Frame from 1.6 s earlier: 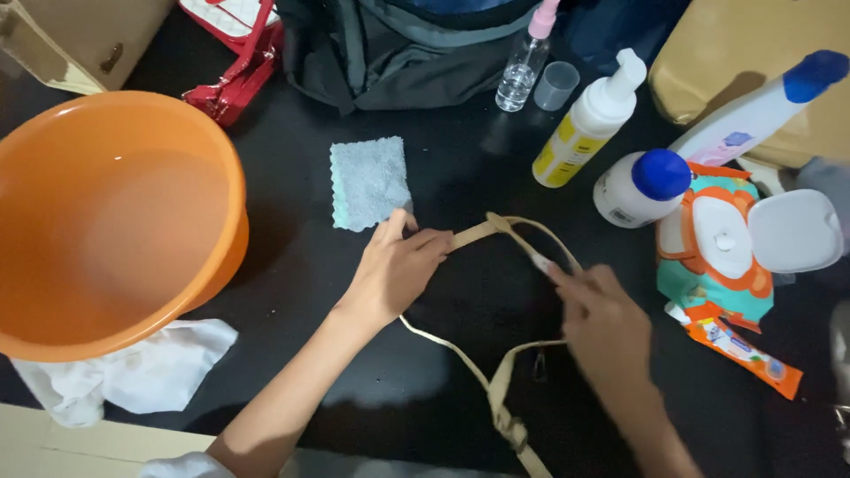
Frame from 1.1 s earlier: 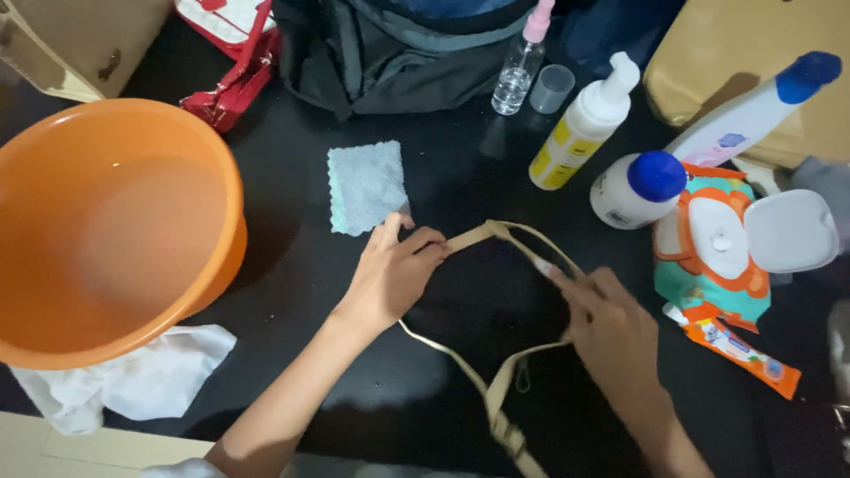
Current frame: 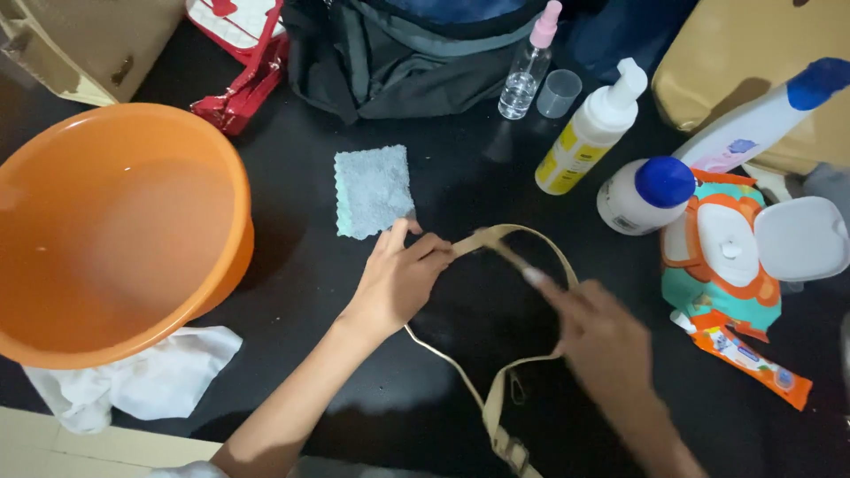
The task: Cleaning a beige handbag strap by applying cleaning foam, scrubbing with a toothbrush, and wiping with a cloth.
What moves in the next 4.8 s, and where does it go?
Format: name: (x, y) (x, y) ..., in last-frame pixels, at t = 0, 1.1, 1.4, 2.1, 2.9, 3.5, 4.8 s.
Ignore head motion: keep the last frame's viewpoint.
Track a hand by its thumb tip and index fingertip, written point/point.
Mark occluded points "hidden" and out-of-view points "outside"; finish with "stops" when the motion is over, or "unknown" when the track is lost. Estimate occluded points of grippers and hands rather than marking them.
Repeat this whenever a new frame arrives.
beige handbag strap: (497, 385) (514, 380) (517, 376) (496, 381) (478, 387) (482, 380) (482, 374)
beige and white toothbrush: (531, 274) (557, 262) (557, 262) (515, 282) (482, 302) (480, 285) (483, 278)
left hand: (439, 258)/(455, 254) (436, 257)/(453, 250) (435, 258)/(451, 252) (449, 258)/(461, 250) (418, 311)/(418, 290) (408, 314)/(407, 307) (411, 321)/(411, 299)
right hand: (566, 314)/(541, 275) (586, 304)/(572, 269) (582, 300)/(570, 267) (541, 321)/(524, 286) (506, 342)/(489, 310) (518, 306)/(488, 293) (516, 315)/(487, 277)

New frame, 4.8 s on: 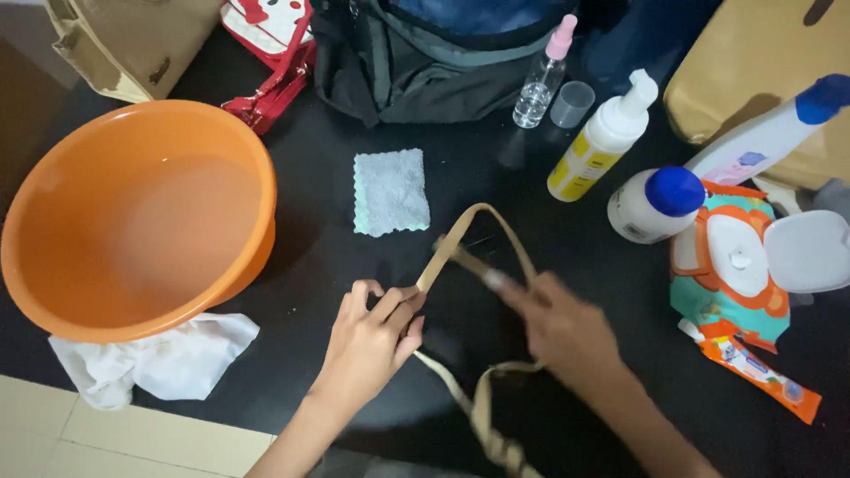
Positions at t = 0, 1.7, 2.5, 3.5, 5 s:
beige handbag strap: (489, 372) (540, 334) (536, 337) (510, 356) (548, 364)
beige and white toothbrush: (493, 279) (611, 263) stops
blue and mint green cloth: (390, 193) outside outside stops
pink and grey cloth: (831, 195) (831, 195) outside (468, 238) (547, 258)
left hand: (421, 317)/(422, 296) (426, 281)/(429, 271) (426, 280)/(427, 266) (447, 251)/(441, 221) (517, 242)/(544, 230)
right hand: (524, 316)/(497, 278) outside outside (545, 260)/(538, 255) (556, 250)/(548, 270)

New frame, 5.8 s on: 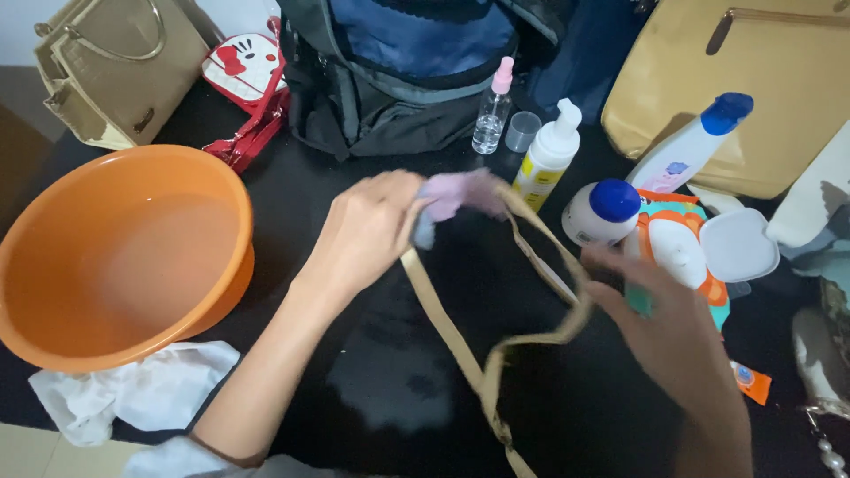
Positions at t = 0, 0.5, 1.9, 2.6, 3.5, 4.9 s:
beige handbag strap: (494, 356) (507, 357) (552, 248) (438, 264) (483, 270) (547, 298)
pink and grey cloth: (454, 199) (480, 174) (420, 247) (419, 229) (354, 207) (493, 283)
left hand: (430, 199)/(424, 204) (462, 162)/(440, 164) (411, 243)/(405, 258) (393, 245)/(423, 258) (320, 190)/(332, 219) (452, 228)/(524, 274)
right hand: (589, 284)/(586, 245) (497, 202)/(505, 143) outside (415, 362)/(439, 287) (479, 283)/(487, 318) (576, 291)/(563, 330)

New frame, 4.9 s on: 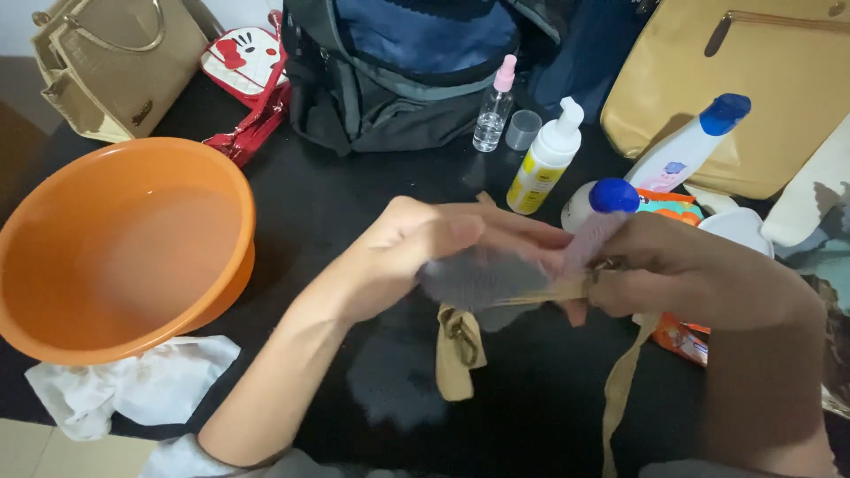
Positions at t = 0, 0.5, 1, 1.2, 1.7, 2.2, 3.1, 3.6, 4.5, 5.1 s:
beige handbag strap: (558, 289) (562, 276) (580, 257) (580, 256) (557, 285) (550, 285) (532, 285) (525, 275) (504, 294) (496, 282)
pink and grey cloth: (511, 272) (500, 292) (472, 275) (400, 268) (340, 173) (350, 169) stops
left hand: (473, 218)/(539, 265) (508, 286)/(509, 299) (467, 283)/(451, 279) (407, 263)/(380, 277) (330, 170)/(336, 174) (411, 275)/(414, 229) (357, 215)/(360, 239) (378, 246)/(374, 247) (375, 268)/(377, 243) (347, 239)/(351, 233)
right hand: (583, 285)/(569, 323) (570, 279)/(576, 306) (681, 285)/(657, 245) (744, 248)/(743, 283) (683, 281)/(669, 292) (652, 310)/(644, 307) (648, 287)/(654, 331) (637, 308)/(641, 294) (609, 330)/(601, 321) (604, 325)/(614, 317)

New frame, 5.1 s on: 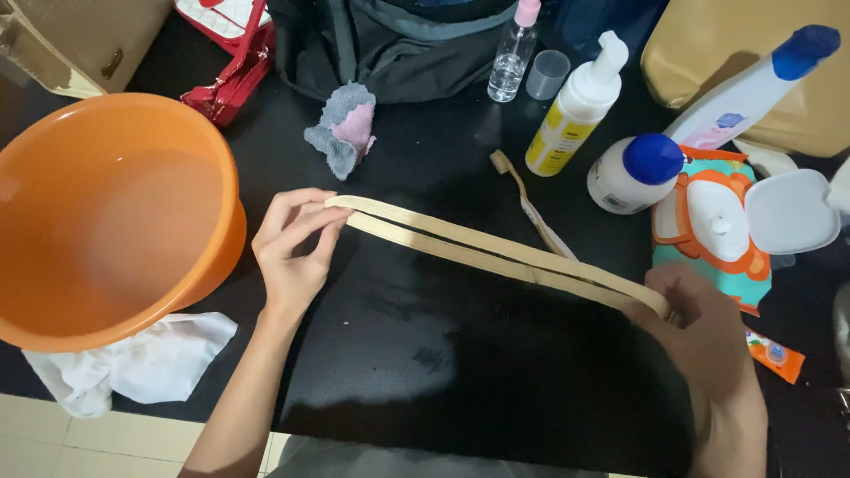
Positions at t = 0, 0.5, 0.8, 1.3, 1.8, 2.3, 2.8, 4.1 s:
beige handbag strap: (511, 260) (502, 269) (502, 279) (508, 269) (528, 274) (528, 256) (511, 262) (540, 250)
left hand: (342, 214)/(347, 208) (335, 236)/(360, 238) (373, 269)/(374, 257) (420, 250)/(413, 244) (517, 263)/(525, 253) (475, 239)/(475, 224) (403, 240)/(405, 220) (388, 245)/(407, 224)
right hand: (630, 305)/(643, 296) (618, 308)/(609, 302) (583, 338)/(585, 315) (584, 305)/(585, 267) (548, 263)/(543, 249) (578, 259)/(595, 252) (575, 250)/(581, 243) (408, 231)/(414, 232)

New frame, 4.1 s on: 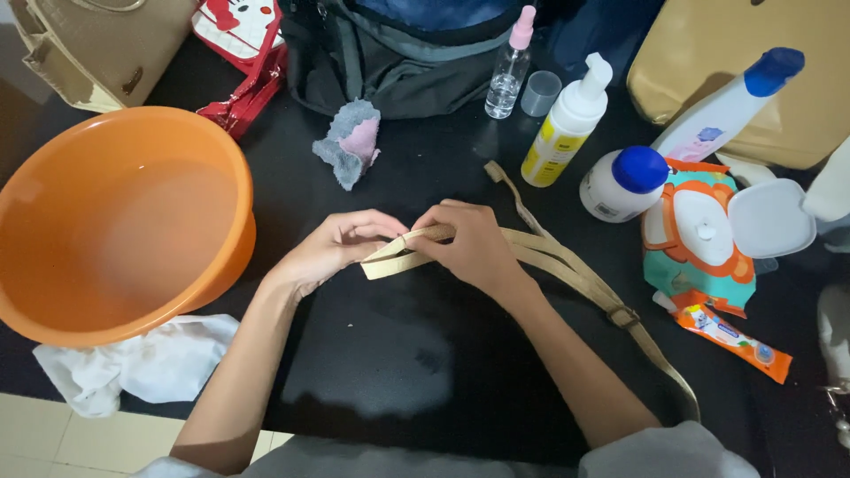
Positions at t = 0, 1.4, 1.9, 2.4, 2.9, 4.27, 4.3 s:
beige handbag strap: (531, 252) (484, 257) (498, 276) (486, 289) (482, 307) (468, 311) (467, 311)
left hand: (388, 249)/(406, 229) (373, 255)/(355, 253) (399, 266)/(404, 248) (389, 279)/(378, 244) (397, 278)/(361, 259) (455, 190)/(436, 178) (453, 190)/(434, 177)
right hand: (407, 234)/(412, 236) (500, 231)/(507, 206) (563, 324)/(566, 275) (562, 331)/(556, 308) (562, 349)/(555, 323) (483, 424)/(478, 348) (480, 423)/(477, 347)

